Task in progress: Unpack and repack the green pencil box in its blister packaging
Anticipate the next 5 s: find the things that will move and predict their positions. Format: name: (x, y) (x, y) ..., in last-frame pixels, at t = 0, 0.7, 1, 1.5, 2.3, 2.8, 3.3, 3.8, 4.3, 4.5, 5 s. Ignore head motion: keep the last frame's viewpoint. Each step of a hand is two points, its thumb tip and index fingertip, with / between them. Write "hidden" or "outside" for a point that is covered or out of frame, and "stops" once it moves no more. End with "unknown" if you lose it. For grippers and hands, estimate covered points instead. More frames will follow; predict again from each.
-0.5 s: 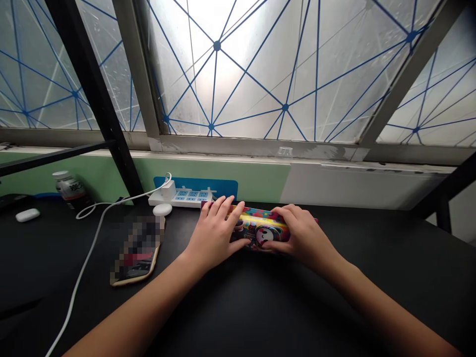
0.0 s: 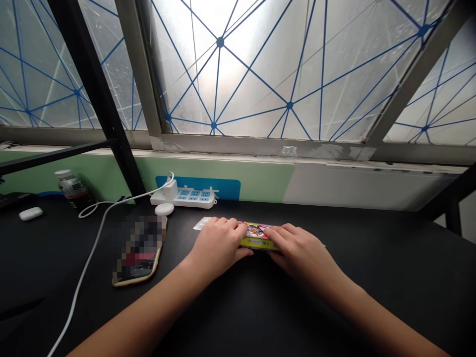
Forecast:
green cartoon pencil box: (254, 243) hidden hidden hidden (249, 238) (233, 231) (232, 224) (239, 225) (238, 222) (238, 226) (241, 226)
colorful printed backing card: (254, 231) (255, 239) (255, 238) (283, 238) (318, 242) (319, 244) (285, 257) (247, 271) (244, 274) stops
clear plastic blister tray: (256, 247) (228, 236) (219, 232) (201, 225) (246, 239) (238, 233) (238, 226) (244, 226) (245, 223) (242, 226) (245, 227)
left hand: (249, 252)/(240, 236) (254, 262)/(242, 220) (255, 262)/(244, 220) (254, 257)/(242, 215) (249, 245)/(242, 220) (230, 231)/(229, 216) (231, 227)/(228, 212) (232, 226)/(231, 215) (235, 234)/(232, 216) (238, 257)/(234, 216) (234, 259)/(234, 215)
right hand: (274, 247)/(265, 234) (247, 280)/(240, 237) (258, 280)/(248, 240) (262, 268)/(256, 237) (262, 273)/(255, 231) (285, 247)/(260, 229) unknown

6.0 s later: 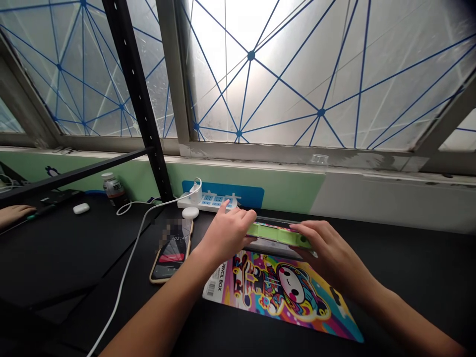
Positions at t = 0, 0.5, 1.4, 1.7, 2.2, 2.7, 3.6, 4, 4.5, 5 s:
green cartoon pencil box: (268, 233) (281, 294) (294, 300) (294, 298) (295, 290) (280, 280) (275, 275) (289, 288) (289, 286) (289, 245)
left hand: (255, 238)/(255, 225) (246, 325)/(247, 280) (241, 329)/(228, 250) (244, 314)/(229, 256) (243, 291)/(240, 277) (241, 307)/(239, 247) (235, 271)/(240, 250) (244, 301)/(241, 251) (232, 288)/(234, 246) (259, 255)/(235, 214)

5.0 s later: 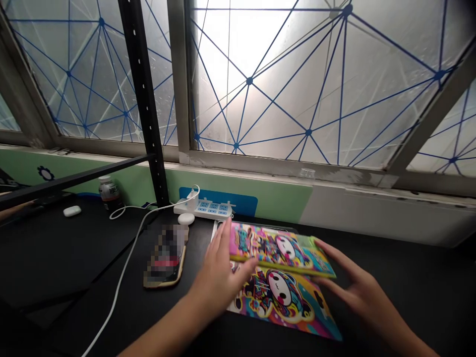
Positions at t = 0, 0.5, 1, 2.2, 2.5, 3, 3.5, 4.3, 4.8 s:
green cartoon pencil box: (279, 250) (256, 240) (258, 242) (249, 253) (251, 253) (250, 254) (264, 265) hidden hidden
colorful printed backing card: (277, 297) (277, 297) (272, 283) (332, 273) (342, 273) (360, 274) (335, 276) (272, 259) (271, 255)
clear plastic blister tray: (257, 227) (257, 227) (265, 244) (252, 255) (254, 255) (253, 256) (266, 265) hidden hidden
left hand: (252, 258)/(231, 220) (240, 241)/(231, 226) (255, 238)/(245, 224) (249, 249)/(244, 239) (249, 249)/(247, 235) (249, 249)/(247, 235) (270, 251)/(271, 244) (244, 226)/(246, 222) (252, 251)/(248, 230)
right hand: (316, 274)/(315, 242) (287, 252)/(282, 238) (265, 312)/(256, 269) (306, 250)/(309, 254) (306, 252)/(312, 261) (314, 249)/(323, 257) (297, 250)/(303, 261) (258, 253)/(263, 249) (285, 256)/(288, 250)

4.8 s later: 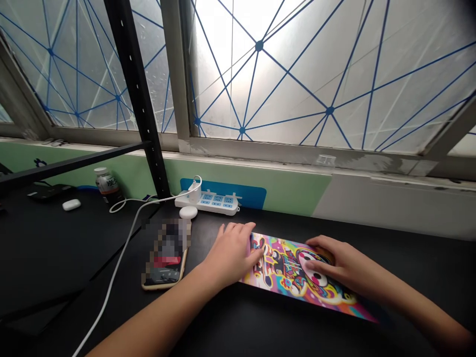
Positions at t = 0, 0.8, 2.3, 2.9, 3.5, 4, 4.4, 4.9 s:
green cartoon pencil box: hidden (279, 260) (278, 272) (269, 267) (260, 262) (265, 254) (264, 245) (270, 246)
colorful printed backing card: (297, 270) (289, 287) (280, 254) (278, 264) (343, 281) (374, 290) outside (289, 311)
clear plastic blister tray: hidden (292, 265) (286, 278) (272, 273) (258, 268) (271, 266) (273, 254) (284, 257)
left hand: (262, 250)/(257, 226) (276, 282)/(263, 247) (270, 276)/(266, 260) (277, 293)/(263, 232) (285, 290)/(269, 235) (274, 266)/(261, 234) (265, 250)/(258, 231) (266, 249)/(266, 237)
right hand: (301, 257)/(303, 249) (317, 287)/(296, 263) (303, 277)/(290, 262) (280, 311)/(265, 258) (328, 318)/(312, 267) (313, 280)/(289, 258) outside/(344, 320) (221, 336)/(217, 293)

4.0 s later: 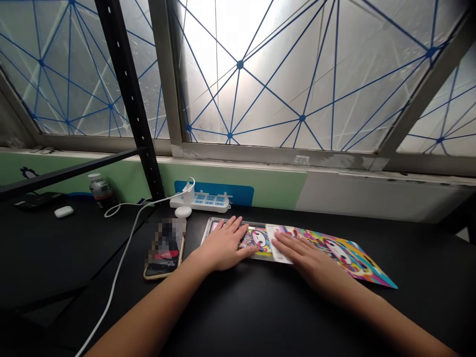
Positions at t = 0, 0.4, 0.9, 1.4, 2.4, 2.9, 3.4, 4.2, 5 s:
green cartoon pencil box: (251, 241) (251, 234) (256, 235) (252, 235) (268, 275) (269, 282) (276, 284) (271, 278) (260, 275)
colorful printed backing card: (327, 255) (353, 288) (266, 276) (215, 256) stops
clear plastic blister tray: (251, 243) (253, 235) (262, 236) (258, 230) stops
left hand: (258, 249)/(249, 226) (251, 238)/(246, 223) (252, 237)/(252, 228) (246, 237)/(240, 222) (233, 280)/(247, 268) (224, 303)/(228, 257) (224, 307)/(217, 244) (230, 287)/(226, 262) (225, 293)/(217, 242)
right hand: (291, 259)/(271, 243) (341, 305)/(306, 279) (215, 307)/(212, 275) (271, 237)/(269, 225) unknown

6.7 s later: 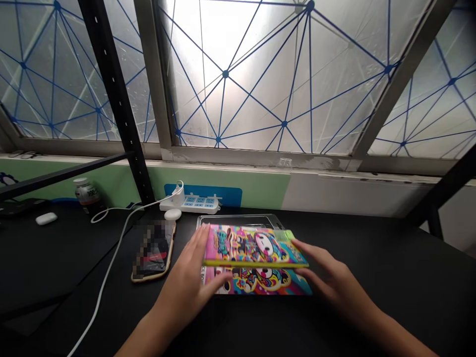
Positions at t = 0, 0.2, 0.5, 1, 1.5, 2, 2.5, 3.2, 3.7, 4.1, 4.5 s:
green cartoon pencil box: (251, 247) (245, 218) (238, 230) (242, 230) (232, 229) (231, 233) (237, 241) (234, 241) (246, 246) (250, 246) hidden
colorful printed backing card: (253, 281) (253, 281) (253, 281) (246, 266) (253, 277) (287, 272) (312, 255) (328, 252) (307, 256) (305, 254) (254, 248)
clear plastic blister tray: (239, 221) (239, 221) (239, 221) (244, 227) (231, 226) (232, 230) (241, 238) (238, 238) (242, 237) (237, 239) hidden
left hand: (224, 266)/(210, 224) (224, 231)/(212, 206) (222, 235)/(214, 222) (244, 227)/(235, 214) (232, 228)/(225, 214) (232, 234)/(231, 221) (235, 239)/(235, 225) (235, 238)/(235, 225) (250, 233)/(251, 223) (224, 213)/(226, 211) (228, 217)/(228, 214)
right hand: (299, 265)/(292, 239) (279, 231)/(274, 215) (270, 236)/(264, 225) (253, 303)/(240, 259) (254, 271)/(256, 256) (277, 245)/(288, 250) (283, 235)/(287, 239) (293, 232)/(298, 235) (276, 234)/(282, 239) (286, 242)/(285, 234) (230, 233)/(235, 232)

